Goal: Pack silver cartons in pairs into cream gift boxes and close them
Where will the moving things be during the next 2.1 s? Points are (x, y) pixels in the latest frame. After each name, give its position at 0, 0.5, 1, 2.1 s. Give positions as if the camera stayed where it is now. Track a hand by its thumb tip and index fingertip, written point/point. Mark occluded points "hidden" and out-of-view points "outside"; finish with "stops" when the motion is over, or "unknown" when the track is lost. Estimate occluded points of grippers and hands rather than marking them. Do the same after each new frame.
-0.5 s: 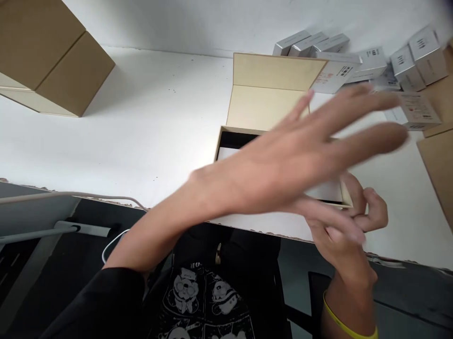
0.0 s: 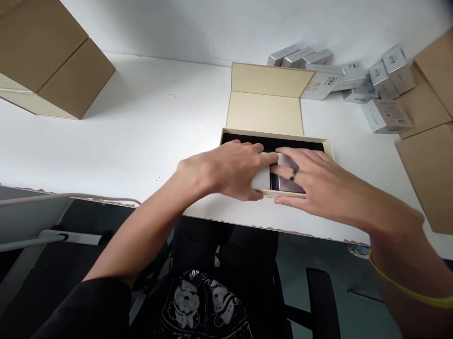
cream gift box: (275, 146) (275, 146) (275, 146) (289, 188)
left hand: (266, 195)/(272, 168) (264, 198)/(270, 167) (262, 198)/(268, 177) (153, 294)/(159, 216)
right hand: (277, 200)/(275, 176) (275, 196)/(280, 182) (276, 201)/(292, 192) (309, 237)/(290, 225)

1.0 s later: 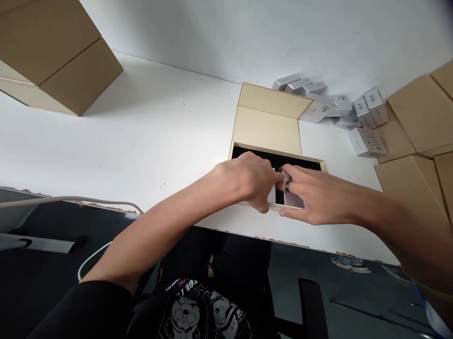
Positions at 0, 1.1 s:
cream gift box: (276, 155) (292, 202)
left hand: (268, 210)/(272, 190) (189, 303)/(191, 226)
right hand: (279, 213)/(292, 205) (318, 248)/(299, 237)

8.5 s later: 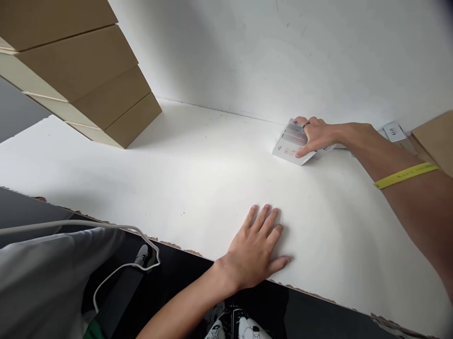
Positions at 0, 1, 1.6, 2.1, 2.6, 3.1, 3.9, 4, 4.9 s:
silver carton: hidden (305, 190) (309, 192) (310, 210) (311, 210) (289, 214) (260, 215) (262, 213) (258, 210)
silver carton: hidden (307, 204) (310, 205) (310, 222) (309, 223) (299, 227) (274, 218) (275, 218) (278, 212)
silver carton: hidden (299, 216) (312, 222) (313, 245) (314, 244) (314, 247) (295, 216) (294, 213) (297, 228)
silver carton: (293, 146) (299, 238) (310, 238) (314, 268) (317, 268) (345, 270) (320, 229) (321, 228) (322, 250)
left hand: (294, 263)/(280, 229) (298, 264)/(298, 183) (302, 270)/(318, 192) (296, 291)/(318, 220) (299, 291)/(304, 220) (307, 319)/(293, 204) (285, 235)/(250, 212) (282, 231)/(250, 211) (271, 235)/(257, 204)

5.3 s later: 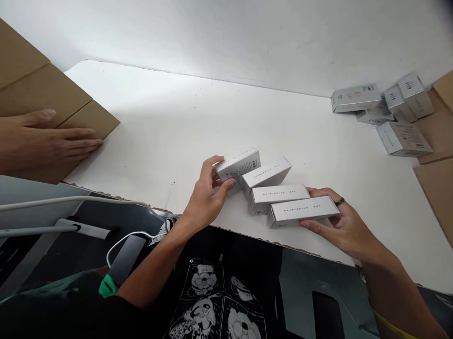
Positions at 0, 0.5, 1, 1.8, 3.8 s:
silver carton: (239, 169) (248, 167) (249, 168) (223, 176) (166, 127)
silver carton: (266, 175) (270, 171) (273, 173) (290, 191) (275, 186)
silver carton: (277, 196) (285, 187) (281, 190) (290, 209) (276, 205)
silver carton: (302, 211) (312, 199) (297, 202) (301, 229) (291, 226)
left hand: (233, 180)/(225, 160) (259, 191)/(240, 168) (253, 188)/(243, 167) (220, 163)/(201, 156) (213, 232)/(208, 208)
right hand: (300, 220)/(300, 197) (306, 210)/(307, 187) (293, 211)/(294, 181) (294, 243)/(313, 180) (281, 235)/(296, 214)

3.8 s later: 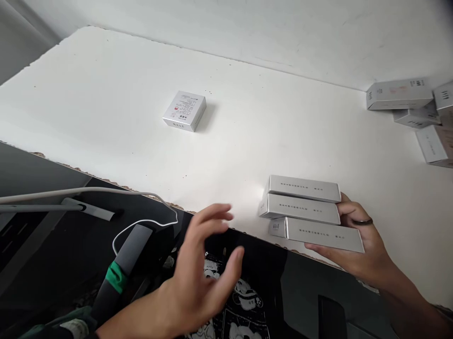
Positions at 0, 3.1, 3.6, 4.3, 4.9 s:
silver carton: (303, 188) (179, 95) (177, 92) (149, 75) (149, 75)
silver carton: (301, 209) hidden (317, 210) (301, 189) (272, 168)
silver carton: (319, 234) hidden (331, 239) (326, 219) (304, 192)
left hand: (236, 237)/(231, 210) (192, 118)/(169, 94) (189, 118)/(172, 90) (209, 119)/(209, 105) (263, 167)/(261, 148)

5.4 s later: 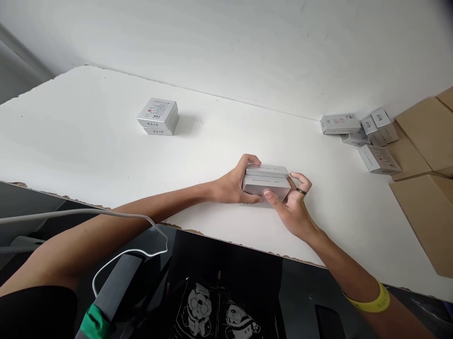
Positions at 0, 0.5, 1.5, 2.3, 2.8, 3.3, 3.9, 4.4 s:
silver carton: (159, 125) (159, 125) (159, 125) (161, 119) (150, 114) stops
silver carton: (157, 113) (157, 113) (157, 113) (157, 108) (148, 105) stops
silver carton: (267, 170) (263, 180) (157, 104) (153, 98) (144, 92) stops
silver carton: (266, 186) (259, 193) (150, 89) (146, 86) (139, 77) stops
silver carton: (379, 159) (379, 159) (379, 159) (379, 159) (376, 151) (343, 153) (269, 134) (269, 138)
left hand: (264, 207)/(260, 168) (243, 206)/(260, 178) (160, 121)/(154, 103) (170, 127)/(138, 90) unknown
right hand: (266, 194)/(284, 182) (262, 209)/(275, 175) (277, 217)/(281, 184) (291, 221)/(292, 190) (359, 155)/(385, 151) (332, 161)/(356, 149) (256, 141)/(273, 134) (319, 127)/(356, 119)

